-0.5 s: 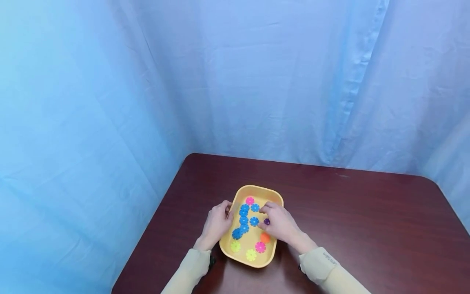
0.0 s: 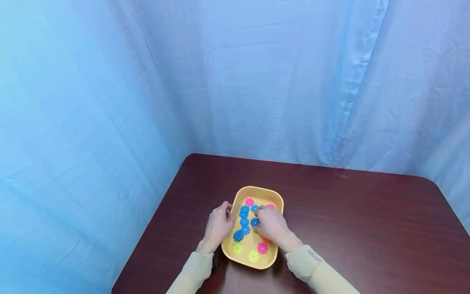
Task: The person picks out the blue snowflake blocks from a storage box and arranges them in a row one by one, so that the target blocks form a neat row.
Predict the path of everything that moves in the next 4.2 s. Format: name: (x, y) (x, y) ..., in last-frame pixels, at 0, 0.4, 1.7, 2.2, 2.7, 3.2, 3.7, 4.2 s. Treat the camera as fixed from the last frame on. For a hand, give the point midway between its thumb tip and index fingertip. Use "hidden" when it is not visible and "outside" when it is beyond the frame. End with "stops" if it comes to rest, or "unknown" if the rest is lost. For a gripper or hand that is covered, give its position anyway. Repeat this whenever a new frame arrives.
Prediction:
blue snowflake block: (255, 222) (254, 222) (254, 221) (264, 212) (281, 205) (305, 210) (309, 218) (304, 225)
right hand: (258, 222) (256, 224) (257, 222) (264, 212) (281, 206) (305, 210) (310, 218) (305, 224)

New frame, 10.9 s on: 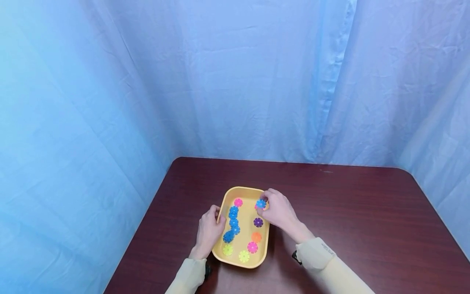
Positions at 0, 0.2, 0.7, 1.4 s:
blue snowflake block: (261, 204) (265, 204) (274, 203) (289, 206)
right hand: (263, 204) (267, 204) (276, 203) (291, 206)

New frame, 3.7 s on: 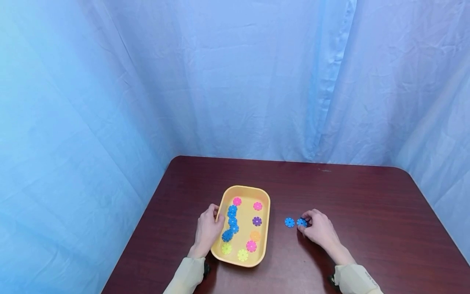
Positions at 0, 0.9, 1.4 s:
right hand: (303, 221) (294, 207) (279, 200)

